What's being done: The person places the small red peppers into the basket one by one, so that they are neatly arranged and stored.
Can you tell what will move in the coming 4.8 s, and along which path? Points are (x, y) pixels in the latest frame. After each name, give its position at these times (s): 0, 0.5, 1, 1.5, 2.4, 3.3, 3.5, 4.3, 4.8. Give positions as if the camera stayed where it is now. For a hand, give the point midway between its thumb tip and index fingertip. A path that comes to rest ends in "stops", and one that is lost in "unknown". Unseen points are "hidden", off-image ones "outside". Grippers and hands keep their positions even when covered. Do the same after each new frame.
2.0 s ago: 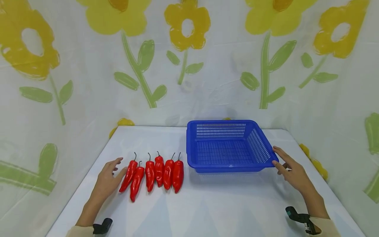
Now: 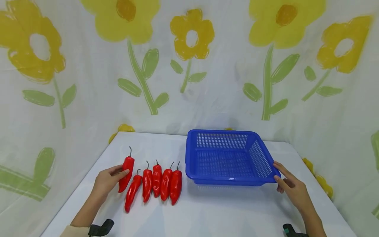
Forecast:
small red pepper: (126, 173) (136, 169) (149, 163) (163, 155) (189, 149) (208, 148) (215, 147) (234, 149) (241, 153)
left hand: (122, 171) (132, 166) (145, 160) (158, 151) (185, 145) (205, 144) (211, 143) (232, 146) (239, 151)

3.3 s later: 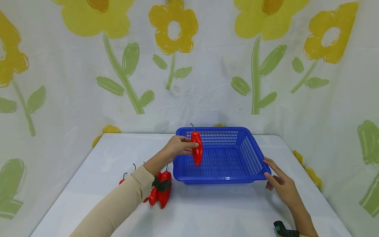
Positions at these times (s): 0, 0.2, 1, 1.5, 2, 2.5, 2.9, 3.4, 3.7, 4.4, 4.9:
small red pepper: (197, 147) (204, 146) (223, 148) (232, 151) (234, 155) (236, 160) (238, 161) (241, 161) stops
left hand: (193, 143) (200, 142) (221, 144) (230, 148) (231, 151) (234, 157) (235, 156) (231, 150) (228, 141) (212, 142) (198, 147)

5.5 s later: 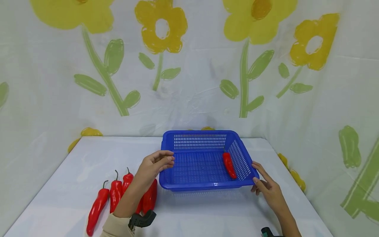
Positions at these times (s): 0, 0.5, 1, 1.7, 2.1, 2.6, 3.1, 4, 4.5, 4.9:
small red pepper: (98, 209) (98, 209) (98, 209) (98, 209) (98, 209) (98, 209) (98, 209) (96, 207) (104, 197) (112, 191)
left hand: (170, 156) (154, 157) (138, 158) (119, 167) (106, 172) (95, 179) (94, 188) (96, 199) (102, 189) (109, 183)

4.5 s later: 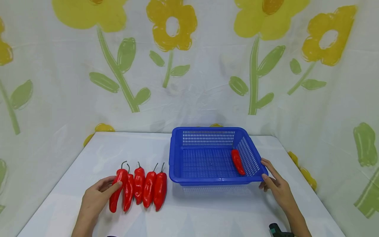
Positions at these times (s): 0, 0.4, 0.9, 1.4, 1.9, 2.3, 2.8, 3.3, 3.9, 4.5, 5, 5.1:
small red pepper: (117, 188) (125, 183) (139, 172) (151, 162) (162, 155) (167, 150) (178, 146) (192, 147) (201, 144) (213, 148) (219, 153) (220, 153)
left hand: (116, 181) (122, 176) (135, 166) (147, 157) (157, 147) (163, 143) (174, 140) (189, 142) (198, 139) (210, 143) (217, 148) (218, 149)

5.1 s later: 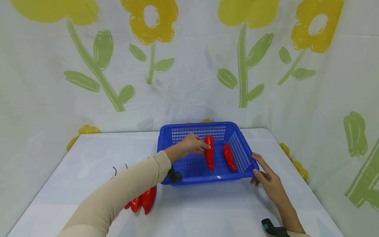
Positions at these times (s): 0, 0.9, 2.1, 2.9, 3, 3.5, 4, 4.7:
small red pepper: (209, 151) (213, 154) (219, 156) stops
left hand: (207, 146) (212, 150) (217, 152) (214, 152) (213, 151) (212, 147) (207, 144) (193, 144)

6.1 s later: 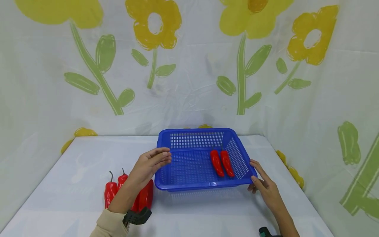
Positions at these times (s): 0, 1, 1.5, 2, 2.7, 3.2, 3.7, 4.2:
left hand: (165, 153) (140, 157) (131, 163) (117, 167) (107, 174) (100, 181) (99, 186) (106, 194)

